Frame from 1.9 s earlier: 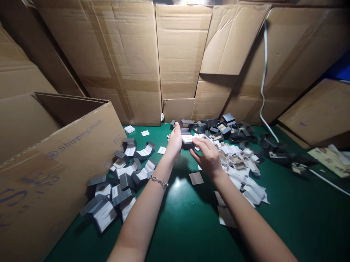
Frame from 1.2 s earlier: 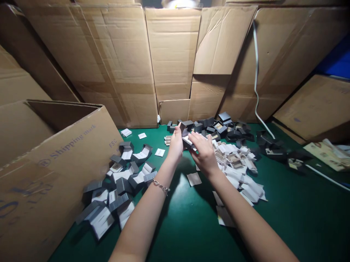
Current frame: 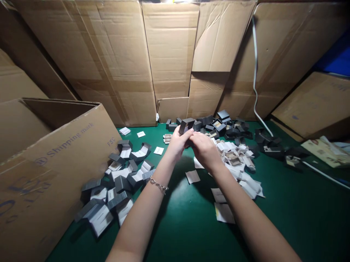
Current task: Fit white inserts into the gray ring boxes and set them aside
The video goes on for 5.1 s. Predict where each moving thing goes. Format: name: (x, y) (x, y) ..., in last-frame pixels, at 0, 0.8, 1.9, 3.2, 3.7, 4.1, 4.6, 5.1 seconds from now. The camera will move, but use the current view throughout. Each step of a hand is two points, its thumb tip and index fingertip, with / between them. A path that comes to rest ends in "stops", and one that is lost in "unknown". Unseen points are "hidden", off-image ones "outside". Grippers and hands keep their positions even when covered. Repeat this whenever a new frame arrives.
gray ring box: (187, 130) (175, 131) (186, 136) (163, 125) (183, 131) (191, 137) (191, 141) (194, 145)
white ring cushion insert: hidden (188, 136) hidden (166, 132) (184, 135) (191, 139) (196, 144) (199, 150)
flat white lid insert: (159, 151) (159, 151) (159, 151) hidden hidden (204, 129) (195, 132) (199, 137)
left hand: (194, 128)/(189, 126) (182, 126)/(179, 120) (188, 133)/(187, 126) (164, 118)/(167, 119) (167, 115)/(187, 122) (179, 125)/(196, 130) (185, 124)/(195, 130) (196, 127)/(202, 135)
right hand: (194, 142)/(185, 138) (192, 138)/(191, 133) (192, 136)/(193, 137) (160, 156)/(158, 151) (167, 149)/(165, 145) (206, 130)/(206, 128) (197, 134)/(200, 131) (197, 134)/(200, 136)

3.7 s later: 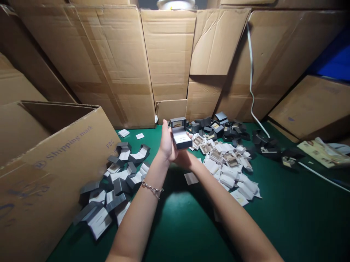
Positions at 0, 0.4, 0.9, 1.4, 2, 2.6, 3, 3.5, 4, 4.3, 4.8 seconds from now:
gray ring box: (180, 134) (188, 140) (188, 144) (191, 148) (191, 153) (174, 155) (165, 156) (154, 157) (147, 157) stops
gray ring box: hidden hidden hidden hidden hidden hidden hidden hidden (215, 131) (203, 122) (183, 131)
white ring cushion insert: (182, 138) (189, 141) (194, 146) (197, 152) (189, 157) hidden hidden hidden (153, 161) stops
flat white lid insert: hidden (201, 132) (192, 135) (196, 139) hidden hidden hidden (150, 156) stops
left hand: (165, 118)/(185, 125) (178, 128)/(194, 132) (183, 126)/(193, 131) (194, 129)/(200, 137) (184, 133)/(186, 135) (184, 148)/(183, 155) (180, 151)/(180, 155) (183, 154)/(182, 158) (196, 164)/(195, 165) (190, 142)/(189, 135) (183, 131)/(180, 124)
right hand: (165, 151)/(163, 147) (203, 132)/(204, 130) (195, 136)/(198, 133) (195, 136)/(197, 137) (192, 145)/(191, 146) (182, 163)/(179, 164) (212, 132)/(212, 134) (211, 136)/(210, 140) (210, 135)/(207, 131) (207, 125)/(205, 114) (198, 131)/(191, 128)

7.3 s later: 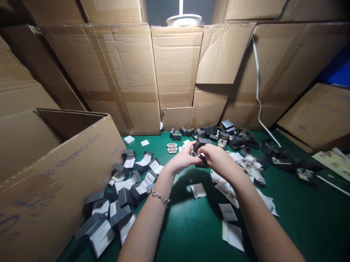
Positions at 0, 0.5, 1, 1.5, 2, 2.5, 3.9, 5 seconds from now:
gray ring box: (202, 151) (201, 149) (194, 147) (194, 147) (202, 151) (198, 147) (177, 137) (175, 136)
left hand: (203, 162)/(202, 143) (200, 159)/(199, 142) (198, 153)/(194, 141) (196, 153)/(194, 141) (200, 155)/(201, 145) (203, 152)/(199, 140) (180, 138)/(175, 133) (174, 134)/(173, 133)
right hand: (204, 155)/(198, 157) (202, 153)/(198, 155) (197, 150)/(194, 153) (197, 147)/(197, 140) (196, 148)/(195, 144) (200, 146)/(196, 138) (187, 168)/(185, 156) (192, 170)/(189, 163)

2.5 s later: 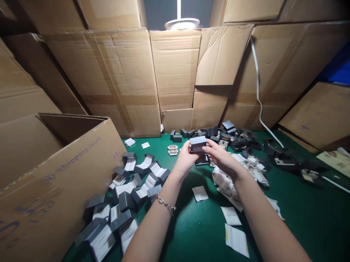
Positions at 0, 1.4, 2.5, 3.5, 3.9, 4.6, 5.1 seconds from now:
gray ring box: (199, 148) (177, 139) (176, 138) (186, 139) (186, 143) (172, 140) (175, 140)
white ring cushion insert: hidden (187, 163) (190, 167) (209, 150) (215, 211) (215, 211) (216, 221)
left hand: (204, 154)/(200, 142) (181, 140)/(176, 135) (174, 136)/(173, 135) (187, 139)/(183, 136) (185, 144)/(180, 139) (174, 140)/(172, 138) (175, 140)/(174, 137)
right hand: (201, 148)/(196, 140) (188, 171)/(186, 158) (193, 173)/(190, 166) (208, 154)/(204, 138) (197, 150)/(197, 139) (203, 194)/(207, 192) (195, 201)/(199, 203)

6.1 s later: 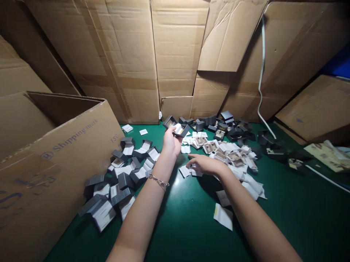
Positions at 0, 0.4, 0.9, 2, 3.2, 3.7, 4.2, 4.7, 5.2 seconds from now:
gray ring box: (177, 127) (174, 126) (174, 127) (179, 128) (195, 132) (198, 133) (198, 133) (193, 134) (193, 133)
white ring cushion insert: (196, 170) (193, 167) (193, 167) (199, 143) (203, 139) (204, 140) (205, 141) (200, 138) (201, 139)
flat white lid insert: (185, 171) (184, 157) stops
left hand: (176, 127)/(175, 124) (174, 127)/(174, 124) (174, 127)/(174, 124) (176, 123)/(178, 123) (196, 131)/(191, 129) (199, 132)/(194, 129) (200, 134)/(194, 130) (193, 131)/(188, 130) (194, 131)/(188, 128)
right hand: (195, 168)/(187, 167) (198, 164)/(189, 159) (199, 164)/(198, 164) (197, 149)/(196, 140) (200, 141)/(200, 130) (199, 143)/(200, 130) (200, 142)/(201, 129) (201, 144)/(206, 123) (201, 145)/(201, 133)

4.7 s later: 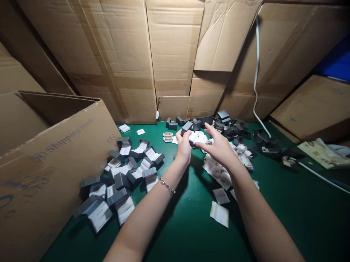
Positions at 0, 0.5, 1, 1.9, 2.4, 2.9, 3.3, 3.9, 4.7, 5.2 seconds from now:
white ring cushion insert: (196, 138) (197, 138) (197, 137) (194, 139) (193, 139) (191, 137) (191, 140) (191, 138) (188, 141) (188, 140)
left hand: (189, 130)/(185, 129) (190, 130)/(185, 128) (191, 130)/(186, 128) (193, 136)/(188, 130) (195, 135)/(189, 129) (192, 134)/(187, 127) (193, 136)/(189, 129) (192, 134)/(187, 125) (189, 137)/(188, 128) (187, 137)/(186, 126)
right hand: (197, 143)/(202, 122) (197, 144)/(197, 132) (196, 142)/(195, 135) (198, 139)/(193, 136) (195, 139)/(191, 136) (194, 138)/(189, 135) (192, 141)/(188, 140) (193, 141)/(188, 139) (194, 141)/(190, 141) (194, 143)/(188, 143)

